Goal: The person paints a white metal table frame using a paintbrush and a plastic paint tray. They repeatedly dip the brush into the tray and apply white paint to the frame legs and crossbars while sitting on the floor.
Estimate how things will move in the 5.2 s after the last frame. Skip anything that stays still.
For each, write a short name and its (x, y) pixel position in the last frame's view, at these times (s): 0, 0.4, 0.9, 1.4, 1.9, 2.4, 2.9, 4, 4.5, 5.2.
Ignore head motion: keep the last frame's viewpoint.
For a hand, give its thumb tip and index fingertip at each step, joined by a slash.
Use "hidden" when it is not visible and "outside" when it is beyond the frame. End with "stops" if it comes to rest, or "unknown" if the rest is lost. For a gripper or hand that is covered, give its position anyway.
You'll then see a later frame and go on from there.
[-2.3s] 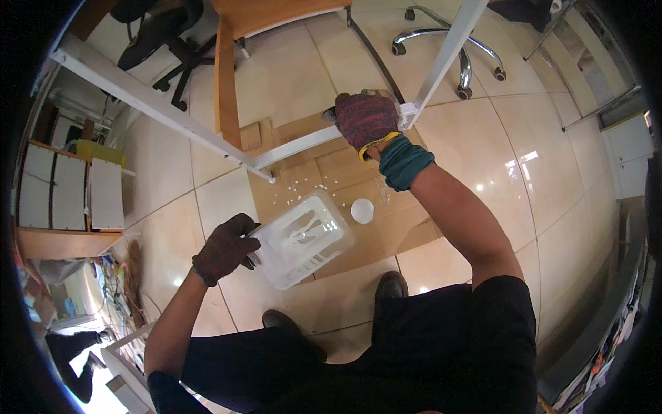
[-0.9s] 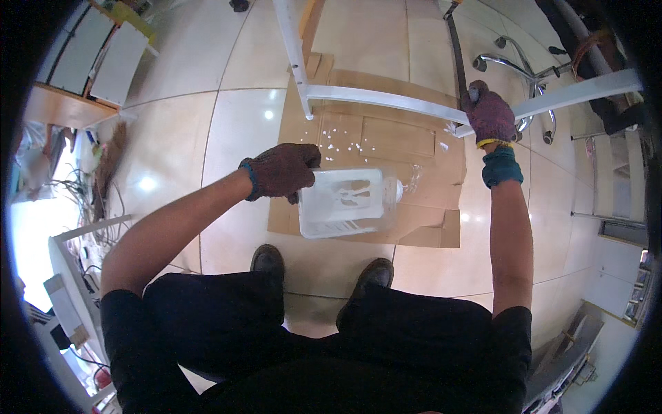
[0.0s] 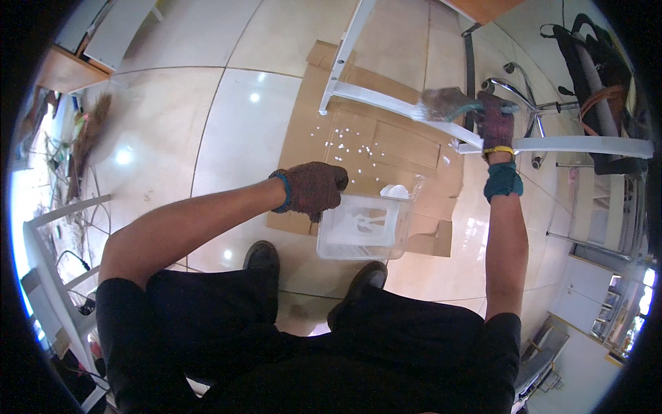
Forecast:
clear plastic paint tray: (362, 227) (359, 228) (342, 217) (289, 209) (296, 209) (299, 207) (301, 210) (287, 213) (278, 204) (294, 198)
wide green-handled paintbrush: (462, 105) (504, 109) (448, 99) (352, 148) (315, 127) (314, 134) (307, 130) (311, 162) (391, 218) (426, 241)
left hand: (329, 202)/(331, 191) (333, 205)/(334, 196) (312, 195)/(314, 185) (265, 184)/(272, 178) (274, 186)/(276, 181) (275, 186)/(281, 180) (276, 192)/(282, 185) (266, 192)/(270, 185) (253, 180)/(261, 171) (266, 187)/(265, 174)
right hand: (479, 98)/(476, 94) (496, 103)/(503, 108) (481, 94)/(468, 87) (384, 173)/(376, 155) (338, 150)/(321, 136) (343, 164)/(313, 144) (336, 167)/(306, 150) (341, 202)/(315, 186) (415, 247)/(415, 222) (454, 266)/(446, 250)

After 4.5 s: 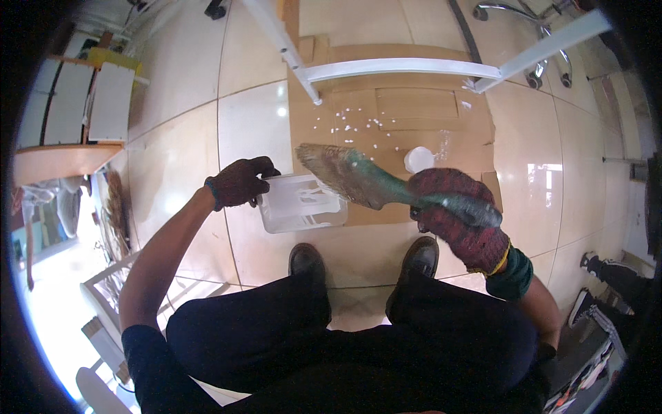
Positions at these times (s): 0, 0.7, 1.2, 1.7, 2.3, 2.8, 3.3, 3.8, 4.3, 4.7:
clear plastic paint tray: (300, 204) (317, 193) (320, 188) (314, 192) (318, 193) (318, 194) (320, 194) (323, 196) (329, 198) (331, 198)
wide green-handled paintbrush: (385, 186) (465, 203) (513, 175) (516, 114) (518, 112) (517, 110) (513, 107) (514, 102) (513, 102) (512, 108)
left hand: (268, 188)/(275, 177) (282, 191)/(280, 179) (285, 185)/(281, 175) (280, 191)/(277, 181) (282, 192)/(280, 181) (281, 193)/(279, 182) (283, 193)/(281, 182) (285, 194)/(282, 182) (291, 194)/(288, 183) (290, 194)/(290, 183)
right hand: (425, 215)/(416, 184) (505, 226)/(493, 209) (533, 201)/(528, 190) (525, 120)/(523, 117) (528, 117)/(525, 116) (528, 117)/(522, 114) (525, 116)/(524, 114) (525, 115)/(524, 112) (528, 115)/(519, 113) (529, 118)/(519, 117)

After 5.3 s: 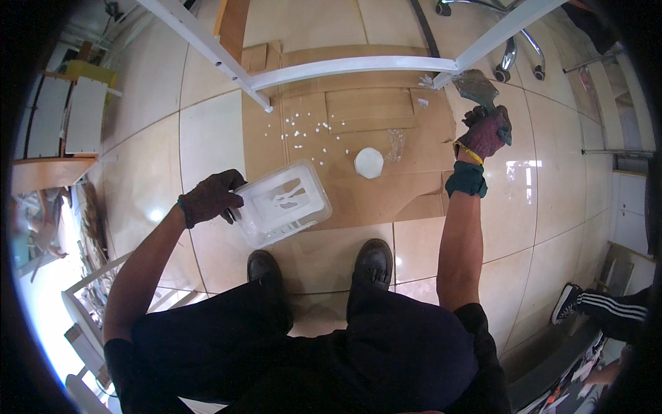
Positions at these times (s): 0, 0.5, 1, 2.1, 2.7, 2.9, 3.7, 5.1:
wide green-handled paintbrush: (482, 94) (484, 90) (479, 92) (427, 123) (425, 103) (428, 98) (427, 95) (431, 92)
right hand: (498, 111)/(490, 107) (499, 105)/(491, 104) (494, 106)/(490, 105) (429, 160)/(431, 143) (429, 133)/(427, 120) (425, 126)/(426, 113) (418, 121)/(418, 108) (421, 117)/(423, 103)

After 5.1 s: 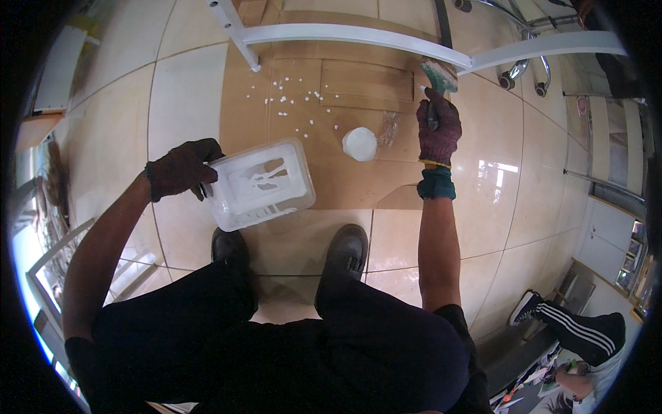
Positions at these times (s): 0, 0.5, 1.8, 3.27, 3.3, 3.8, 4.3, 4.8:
clear plastic paint tray: (262, 184) (261, 185) (289, 137) (285, 137) (282, 137) (269, 115) (305, 76) (315, 82)
wide green-handled paintbrush: (440, 83) (433, 111) (525, 133) (522, 163) (529, 167) (499, 166) (450, 111) hidden
left hand: (214, 177)/(216, 164) (215, 177)/(218, 166) (235, 131)/(243, 104) (236, 97)/(250, 77) (233, 99)/(247, 78) (216, 100)/(228, 78) (255, 77)/(266, 57) (233, 93)/(243, 69)
right hand: (423, 106)/(429, 92) (419, 143)/(425, 129) (574, 196)/(562, 151) (585, 184)/(566, 154) (587, 189)/(569, 159) (533, 161)/(531, 142) (460, 66)/(461, 72) (412, 31)/(417, 37)

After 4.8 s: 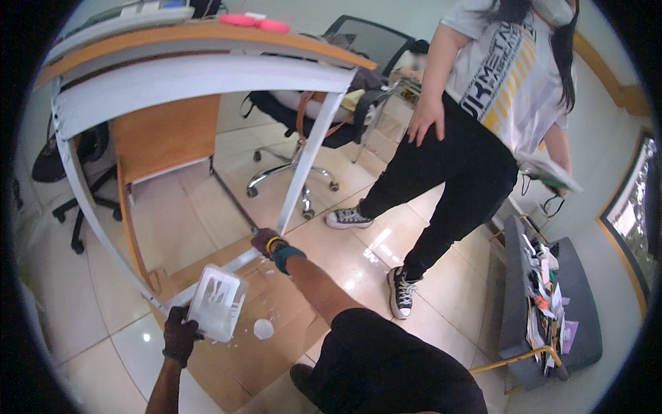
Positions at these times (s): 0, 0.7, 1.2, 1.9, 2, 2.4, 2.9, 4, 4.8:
clear plastic paint tray: (217, 302) (213, 297) (218, 302) (223, 303) (225, 302) (237, 291) (217, 319) (210, 322) (221, 289)
wide green-handled paintbrush: hidden hidden hidden (315, 252) (318, 254) (315, 268) (303, 272) (281, 268) (280, 280)
left hand: (185, 327)/(181, 314) (192, 322)/(189, 307) (204, 328)/(198, 313) (194, 315)/(188, 305) (197, 313)/(191, 304) (212, 306)/(203, 300) (214, 343)/(204, 342) (209, 346)/(201, 345) (202, 305)/(197, 300)
right hand: (239, 240)/(244, 239) (259, 240)/(259, 237) (271, 247)/(271, 243) (330, 235)/(319, 238) (338, 239)/(325, 241) (343, 256)/(329, 261) (330, 278)/(326, 275) (308, 285)/(305, 284) (331, 261)/(327, 259)

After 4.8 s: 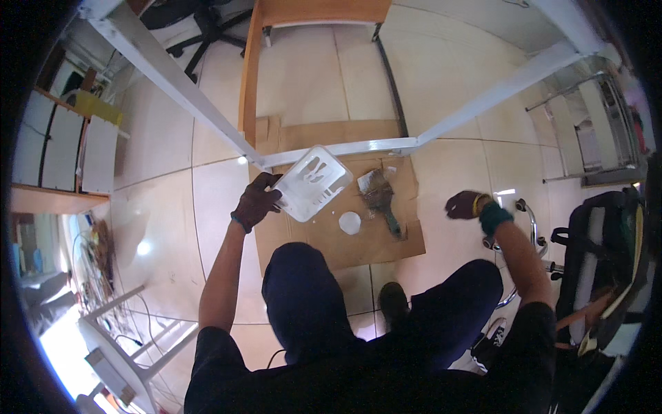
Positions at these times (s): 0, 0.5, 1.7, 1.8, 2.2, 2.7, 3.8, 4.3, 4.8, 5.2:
clear plastic paint tray: (311, 183) (336, 173) (411, 202) (416, 195) (421, 166) (436, 172) (442, 193) (439, 198) (425, 213) (402, 202)
left hand: (279, 194)/(279, 182) (299, 173)/(299, 160) (407, 214)/(395, 213) (411, 210)/(400, 207) (419, 187)/(400, 181) (425, 194)/(409, 189) (432, 214)/(422, 205) (434, 224)/(425, 217) (433, 237)/(423, 238) (417, 226)/(405, 230)
right hand: (446, 217)/(445, 208) (477, 156)/(480, 159) (474, 135)/(483, 117) (474, 136)/(483, 117) (475, 139)/(478, 122) (464, 136)/(464, 124) (455, 83)/(454, 79) (411, 121)/(407, 122) (418, 143)/(410, 147) (438, 160)/(430, 153)

